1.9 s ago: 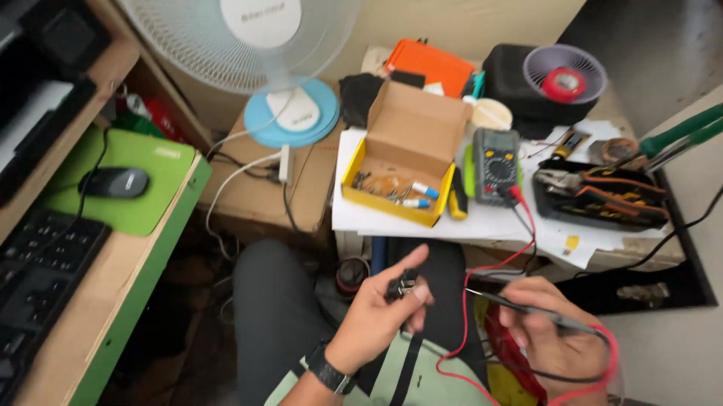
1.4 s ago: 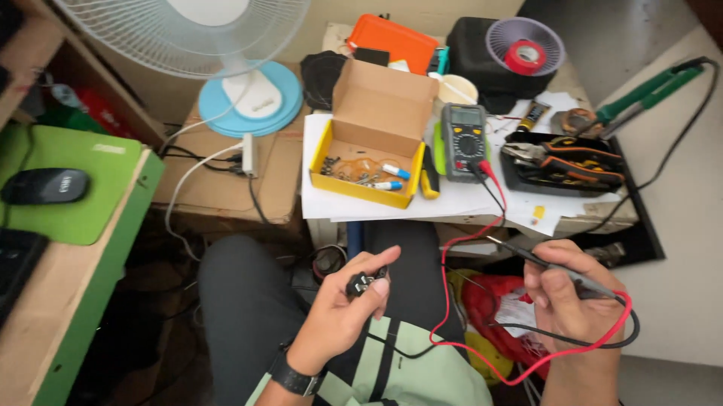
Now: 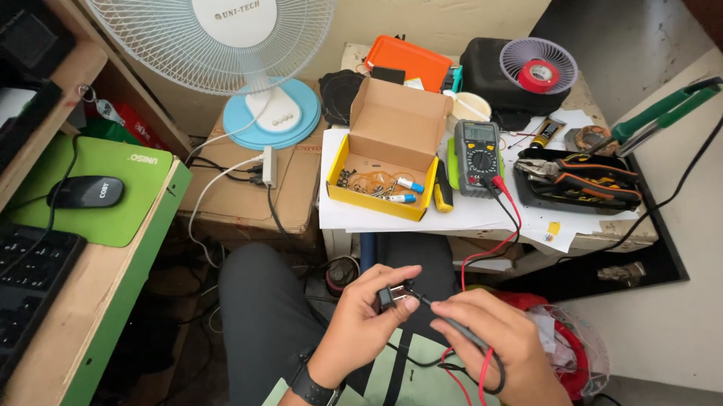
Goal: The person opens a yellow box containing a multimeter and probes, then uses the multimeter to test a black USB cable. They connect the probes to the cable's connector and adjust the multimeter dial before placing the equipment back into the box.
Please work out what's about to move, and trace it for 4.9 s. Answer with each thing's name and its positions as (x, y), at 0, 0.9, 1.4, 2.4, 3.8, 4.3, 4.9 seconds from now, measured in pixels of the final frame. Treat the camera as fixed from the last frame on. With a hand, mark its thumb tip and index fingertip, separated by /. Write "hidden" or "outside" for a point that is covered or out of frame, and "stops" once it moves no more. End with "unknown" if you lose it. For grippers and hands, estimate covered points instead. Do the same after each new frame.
black cable with plug: (387, 298) (369, 281) (367, 281) (369, 280) (414, 255) (411, 259) (406, 266)
red multimeter probe with lead: (465, 333) (542, 334) (411, 325) (404, 305) (450, 287) (519, 262) (489, 270)
black multimeter probe with lead: (450, 320) (433, 297) (430, 295) (432, 299) (472, 278) (474, 279) (462, 278)
left hand: (415, 297)/(422, 267) (395, 276)/(393, 271) (391, 276)/(391, 270) (395, 276)/(392, 271) (437, 254)/(437, 249) (436, 257)/(435, 251) (432, 261)/(436, 251)
right hand: (435, 329)/(434, 308) (544, 331)/(523, 309) (407, 337)/(399, 314) (415, 315)/(407, 308) (451, 301)/(447, 285) (494, 283)/(489, 269) (469, 288)/(464, 274)

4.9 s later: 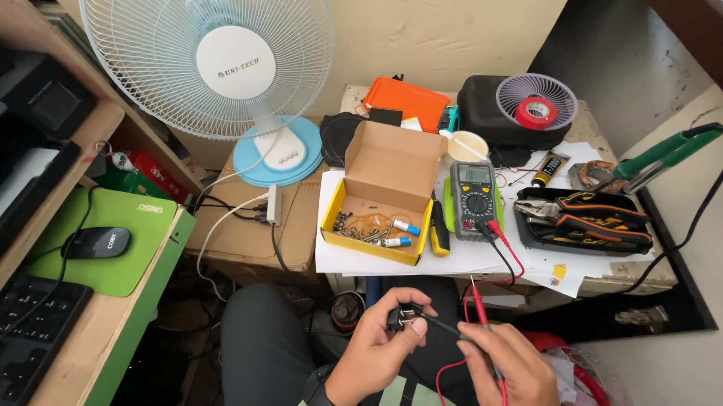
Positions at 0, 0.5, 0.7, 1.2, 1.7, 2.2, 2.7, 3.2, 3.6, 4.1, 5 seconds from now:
black cable with plug: (398, 318) (384, 310) (385, 311) (394, 321) (393, 316) (395, 324) (406, 333) (404, 333) (404, 334) (407, 333) (334, 299)
red multimeter probe with lead: (485, 324) (506, 328) (498, 329) (490, 330) (477, 325) (470, 361) (462, 350) (460, 351) (460, 351) (462, 347) outside
black multimeter probe with lead: (456, 332) (469, 329) (459, 333) (455, 336) (457, 335) (461, 333) (456, 334) (451, 336) (452, 336) (450, 333) outside
left hand: (423, 315)/(429, 301) (405, 307)/(415, 298) (407, 318)/(417, 306) (414, 323)/(426, 315) (418, 314)/(417, 310) (414, 319)/(415, 315) (416, 335)/(423, 324) (413, 335)/(422, 327) (414, 336)/(422, 327) (421, 330)/(428, 324) (349, 297)/(346, 284)
right hand: (463, 342)/(459, 328) (481, 337)/(478, 325) (473, 339)/(469, 329) (468, 346)/(463, 333) (458, 341)/(456, 325) (459, 360)/(455, 346) (454, 350)/(444, 339) (452, 352)/(442, 338) (452, 352)/(443, 339) (442, 349)/(441, 317) (681, 360)/(668, 348)

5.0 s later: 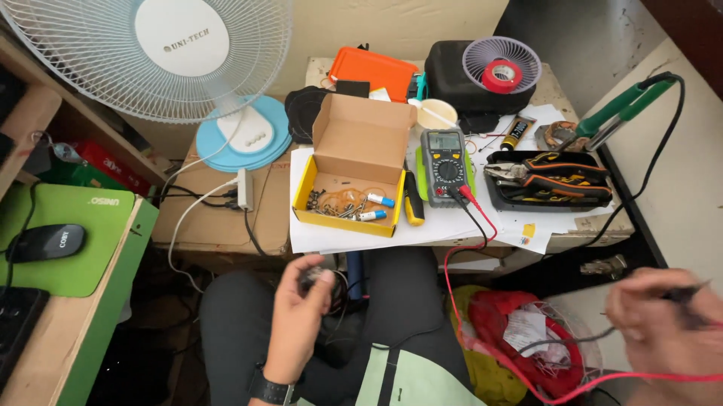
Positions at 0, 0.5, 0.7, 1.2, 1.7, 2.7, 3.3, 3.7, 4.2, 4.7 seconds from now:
black cable with plug: (313, 276) (336, 292) (311, 271) (321, 294) hidden hidden hidden hidden hidden hidden
red multimeter probe with lead: (689, 316) (598, 309) (571, 308) (522, 283) (449, 280) (466, 203) stops
black multimeter probe with lead: (680, 297) (587, 294) (557, 291) (510, 267) (439, 267) (457, 195) stops
left hand: (328, 274)/(324, 261) (339, 310)/(337, 282) (316, 294)/(310, 272) (335, 305)/(321, 288) (451, 358)/(446, 299) (455, 176)/(448, 166) (453, 168)/(457, 176) (449, 167)/(433, 172) (457, 172)/(440, 176) (451, 172)/(441, 173)
right hand: (639, 298)/(628, 288) (561, 290)/(543, 289) (533, 291)/(520, 294) (485, 271)/(477, 268) (415, 264)/(417, 263) (463, 205)/(461, 187) (460, 206)/(460, 187) stops

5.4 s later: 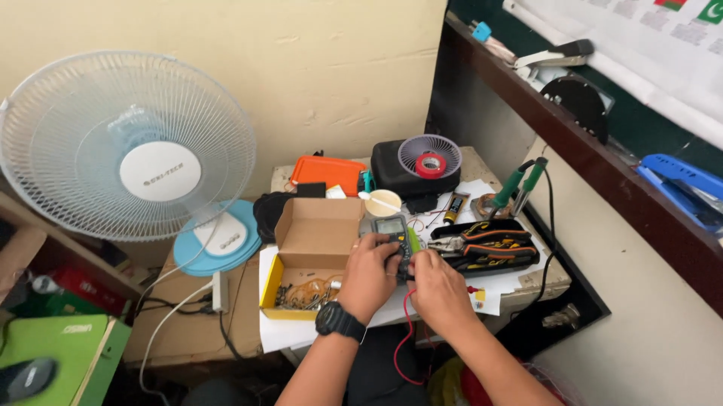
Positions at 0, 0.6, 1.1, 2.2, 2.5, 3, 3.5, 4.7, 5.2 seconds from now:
grey digital multimeter: (392, 244) (391, 243) (391, 244) (392, 246) (395, 252) (389, 247) (398, 249) (339, 258) (331, 260)
red multimeter probe with lead: (435, 288) (419, 279) (415, 282) (412, 281) (476, 261) (414, 268) (451, 273) (394, 264) (383, 266)
black multimeter probe with lead: (411, 276) (407, 275) (403, 280) (405, 274) (449, 242) hidden hidden hidden hidden
left hand: (397, 257)/(398, 246) (397, 258)/(399, 247) (393, 260)/(398, 248) (393, 262)/(400, 252) (400, 259)/(403, 249) (321, 325)/(307, 295) (349, 327)/(349, 285) (352, 323)/(324, 301) (355, 320)/(340, 286)
right hand: (410, 281)/(415, 266) (404, 274)/(406, 265) (406, 284)/(409, 267) (419, 283)/(413, 271) (455, 243)/(450, 236) (378, 272)/(415, 250) (416, 272)/(426, 248) (367, 262)/(359, 250) (356, 267)/(349, 253)

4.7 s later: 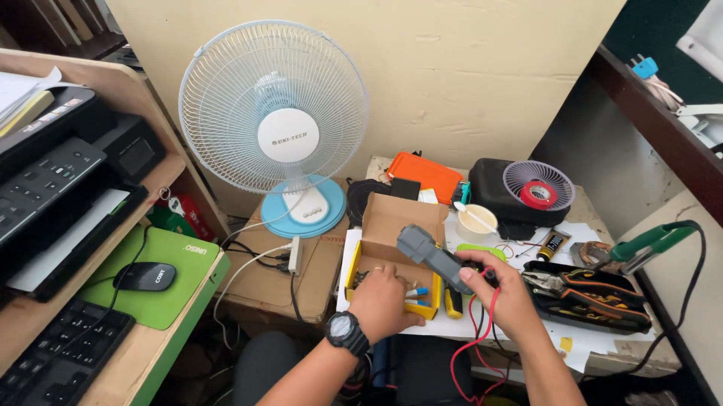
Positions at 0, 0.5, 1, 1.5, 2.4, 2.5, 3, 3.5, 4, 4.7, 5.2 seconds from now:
grey digital multimeter: (438, 259) (427, 258) (402, 266) (394, 271) stops
red multimeter probe with lead: (491, 282) (477, 280) (448, 281) (430, 283) (497, 328) (520, 336) (562, 400) outside outside outside outside
black multimeter probe with lead: hidden hidden hidden hidden (503, 294) (515, 287) (605, 346) (655, 370) (596, 377) (531, 362) (545, 362)
left hand: (426, 325)/(401, 294) (431, 323)/(420, 286) (418, 318)/(419, 301) (421, 319)/(415, 296) (398, 322)/(396, 303) (396, 333)/(397, 317) (408, 329)/(433, 333) outside/(477, 397) outside outside outside
right hand: (463, 271)/(456, 258) (449, 272)/(444, 257) (422, 278)/(415, 260) (429, 288)/(409, 266) (476, 295)/(456, 278) (486, 292)/(469, 272) (544, 338)/(530, 309) (613, 372)/(600, 349) (541, 381)/(534, 362) (497, 353)/(471, 358) (518, 351)/(479, 346)

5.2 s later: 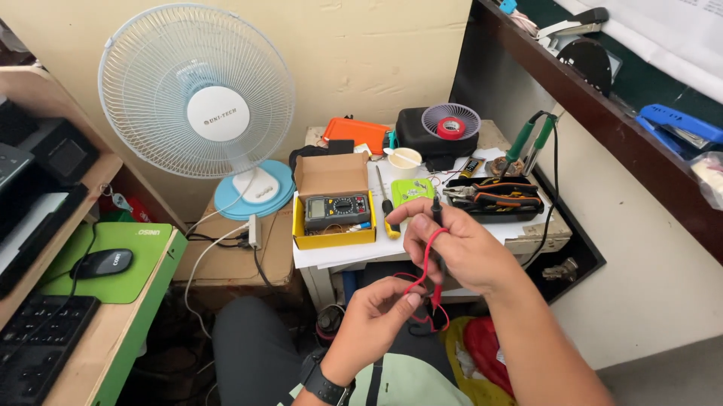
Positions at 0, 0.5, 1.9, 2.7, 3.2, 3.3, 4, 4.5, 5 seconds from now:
red multimeter probe with lead: (437, 280) (400, 298) (389, 304) (392, 294) (385, 294) (386, 292) (401, 293) (365, 363) (324, 338)
black multimeter probe with lead: (437, 220) (389, 273) (423, 333) (407, 281) (393, 293) (395, 291) (408, 291) (360, 373) (318, 330)
left hand: (417, 296)/(425, 294) (391, 276)/(389, 308) (387, 292)/(382, 308) (395, 298)/(397, 294) (386, 297)/(382, 302) (388, 296)/(385, 301) (405, 318)/(397, 282) (379, 354)/(376, 368) (278, 297)/(290, 324)
right hand: (415, 215)/(391, 226) (411, 287)/(370, 274) (392, 335)/(376, 323) (403, 298)/(408, 270) (403, 305)/(396, 295) (405, 304)/(401, 298) (394, 332)/(394, 325) (392, 316)/(385, 319) (355, 329)/(338, 323)

